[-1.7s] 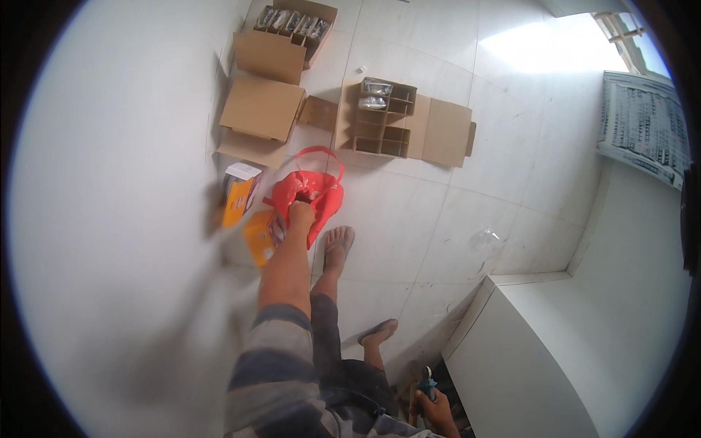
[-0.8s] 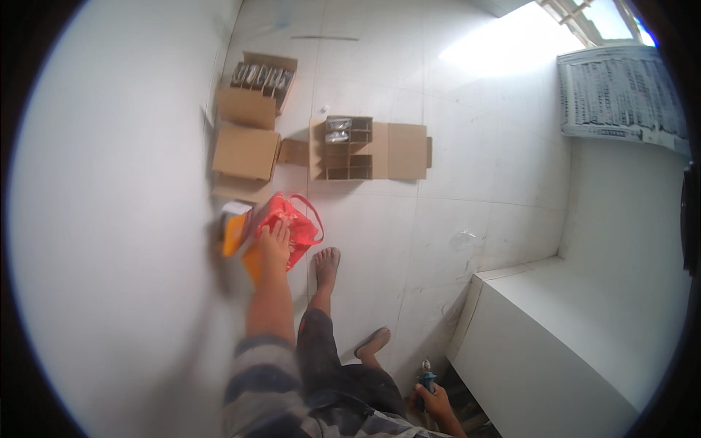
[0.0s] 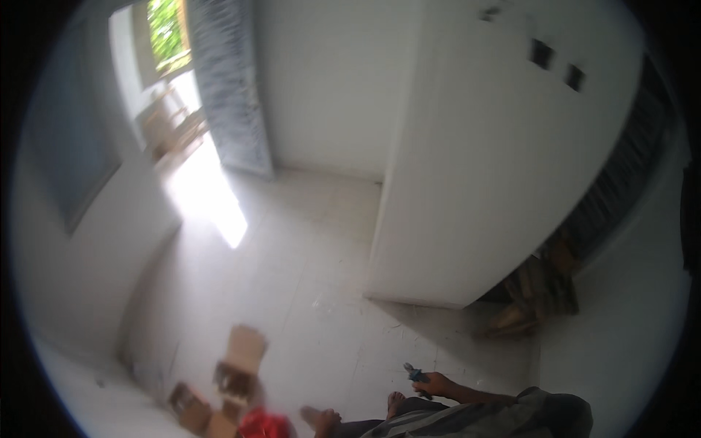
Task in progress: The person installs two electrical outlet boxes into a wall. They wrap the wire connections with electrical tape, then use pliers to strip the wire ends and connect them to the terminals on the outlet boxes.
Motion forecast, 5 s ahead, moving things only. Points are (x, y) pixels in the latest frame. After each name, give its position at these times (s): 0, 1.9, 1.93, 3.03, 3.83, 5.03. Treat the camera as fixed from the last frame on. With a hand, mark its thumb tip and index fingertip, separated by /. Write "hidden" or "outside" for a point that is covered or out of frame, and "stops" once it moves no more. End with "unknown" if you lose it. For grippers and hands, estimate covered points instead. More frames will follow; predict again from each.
blue-handled cutting pliers: (417, 376) (502, 323) (502, 322) (490, 327) (597, 157) (591, 94)
bunch of red, blue and black wires: hidden (573, 60) (573, 59) (573, 78) (581, 71) (585, 79)
left hand: (331, 408)/(335, 409) (577, 68)/(569, 58) (577, 67)/(569, 58) (574, 83)/(571, 81) (585, 76)/(579, 76) (588, 82)/(584, 81)
right hand: (413, 386)/(414, 386) (497, 325)/(495, 328) (497, 324)/(495, 327) (481, 335)/(482, 331) (594, 160)/(590, 156) (593, 104)/(596, 103)

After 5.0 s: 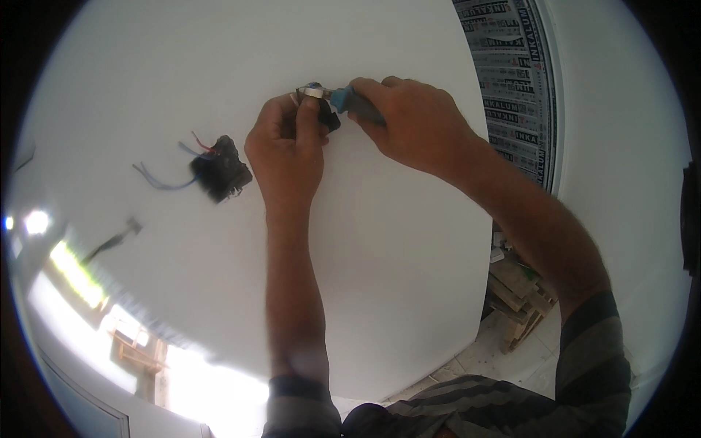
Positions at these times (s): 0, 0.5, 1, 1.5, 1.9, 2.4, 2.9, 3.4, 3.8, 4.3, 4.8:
blue-handled cutting pliers: (346, 100) (340, 95) (350, 106) (320, 95) (352, 105) (349, 93) (354, 91) (391, 80) (362, 80) (336, 106) (316, 73)
bunch of red, blue and black wires: (306, 99) (298, 96) (305, 107) (279, 98) (308, 108) (307, 104) (311, 102) (295, 115) (289, 97) (284, 101) (278, 107)
left hand: (312, 99)/(311, 100) (305, 94)/(307, 95) (315, 105)/(310, 106) (285, 98)/(294, 104) (321, 108)/(315, 110) (337, 107)/(318, 111) (344, 104)/(316, 109) (302, 123)/(294, 112) (292, 96)/(289, 103) (285, 100)/(288, 108) (280, 109)/(285, 118)
right hand: (362, 112)/(370, 97) (362, 109)/(362, 92) (373, 123)/(380, 117) (348, 102)/(348, 88) (376, 121)/(385, 117) (361, 113)/(385, 105) (364, 111)/(389, 111) (381, 104)/(400, 126) (349, 114)/(362, 106) (327, 152)/(330, 151) (297, 108)/(299, 105)

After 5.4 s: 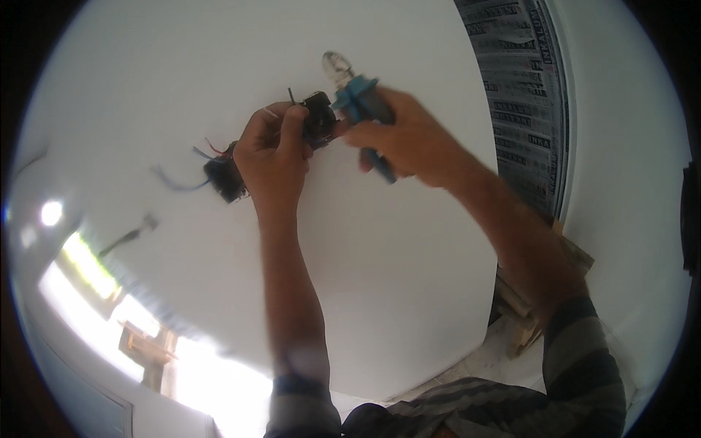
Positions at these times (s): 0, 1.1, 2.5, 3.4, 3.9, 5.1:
blue-handled cutting pliers: (359, 99) (341, 102) (353, 96) (345, 68) (364, 73) (334, 104)
bunch of red, blue and black wires: (292, 104) (303, 103) (312, 103) (304, 115) (290, 108) (299, 100)
left hand: (298, 106)/(300, 111) (307, 108)/(312, 108) (329, 98)/(320, 108) (287, 122)/(293, 117) (286, 108)/(288, 103) (294, 105)/(297, 105)
right hand: (346, 134)/(344, 118) (371, 108)/(372, 95) (366, 112)/(382, 108) (329, 83)/(326, 93) (355, 108)/(360, 111) (362, 115)/(366, 104)

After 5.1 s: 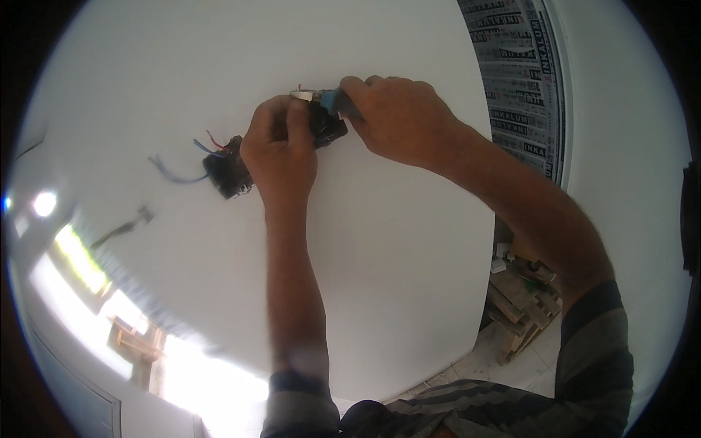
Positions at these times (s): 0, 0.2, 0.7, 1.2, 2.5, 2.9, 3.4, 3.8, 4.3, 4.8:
blue-handled cutting pliers: (336, 102) (333, 97) (339, 104) (347, 99) (500, 229) (505, 246) (492, 261) (494, 273) (492, 282) (493, 292)
bunch of red, blue and black wires: (300, 97) (297, 97) (306, 100) (316, 97) (302, 92) (293, 102) (287, 105) (346, 79) stops
bunch of short red and blue wires: (208, 143) (208, 143) (208, 143) (208, 143) (208, 143) (208, 143) (208, 143) (210, 145) (217, 136) (231, 150)
left hand: (297, 101)/(300, 101) (293, 98)/(297, 101) (304, 107)/(299, 109) (323, 101)/(312, 103) (311, 96)/(293, 108) (288, 104)/(278, 107) (275, 114)/(264, 113) (212, 150)/(206, 151) (224, 140)/(213, 140) (230, 155)/(228, 155)
right hand: (364, 114)/(368, 103) (367, 108)/(364, 96) (370, 119)/(372, 113) (368, 112)/(380, 107) (493, 239)/(492, 243) (499, 256)/(497, 258) (488, 274)/(485, 274) (490, 285)/(489, 282) (488, 293)/(486, 293) (490, 301)/(488, 300)

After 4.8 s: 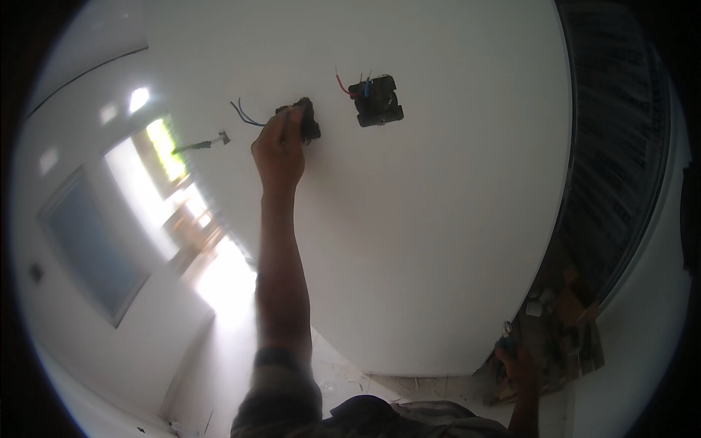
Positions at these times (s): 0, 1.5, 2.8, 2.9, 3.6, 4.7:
blue-handled cutting pliers: (507, 345) (486, 348) (404, 116) (405, 117) (408, 108) (396, 98)
bunch of short red and blue wires: (296, 109) (325, 58) (343, 102) (344, 102) (350, 94) (340, 86)
left hand: (295, 113)/(297, 111) (334, 58)/(347, 70) (358, 102)/(361, 104) (359, 102)/(362, 104) (367, 100)/(364, 99) (359, 87)/(361, 91)
right hand: (498, 352)/(499, 349) (475, 356)/(476, 350) (411, 145)/(423, 135) (410, 144)/(422, 134) (420, 132)/(431, 117) (405, 119)/(420, 109)

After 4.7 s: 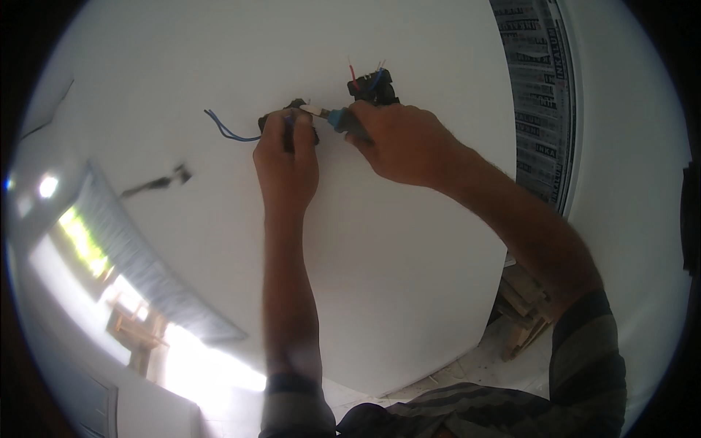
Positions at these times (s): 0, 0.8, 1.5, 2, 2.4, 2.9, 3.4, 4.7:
blue-handled cutting pliers: (344, 120) (356, 116) (377, 114) (359, 120) (366, 125) (376, 131) (382, 136) (361, 126)
bunch of short red and blue wires: (295, 116) (308, 119) (289, 127) (294, 119) (288, 106) (282, 118) (293, 129) (320, 107)
left hand: (310, 115)/(309, 120) (331, 114)/(316, 128) (284, 134)/(285, 122) (302, 123)/(295, 125) (299, 109)/(272, 112) (277, 121)/(279, 115) (299, 147)/(294, 138) (325, 121)/(322, 117)
right hand: (359, 138)/(368, 126) (368, 134)/(382, 128) (372, 136)/(377, 141) (351, 145)/(362, 154) (358, 149)/(364, 154) (370, 153)/(375, 159) (377, 155)/(382, 163) (372, 144)/(376, 123)

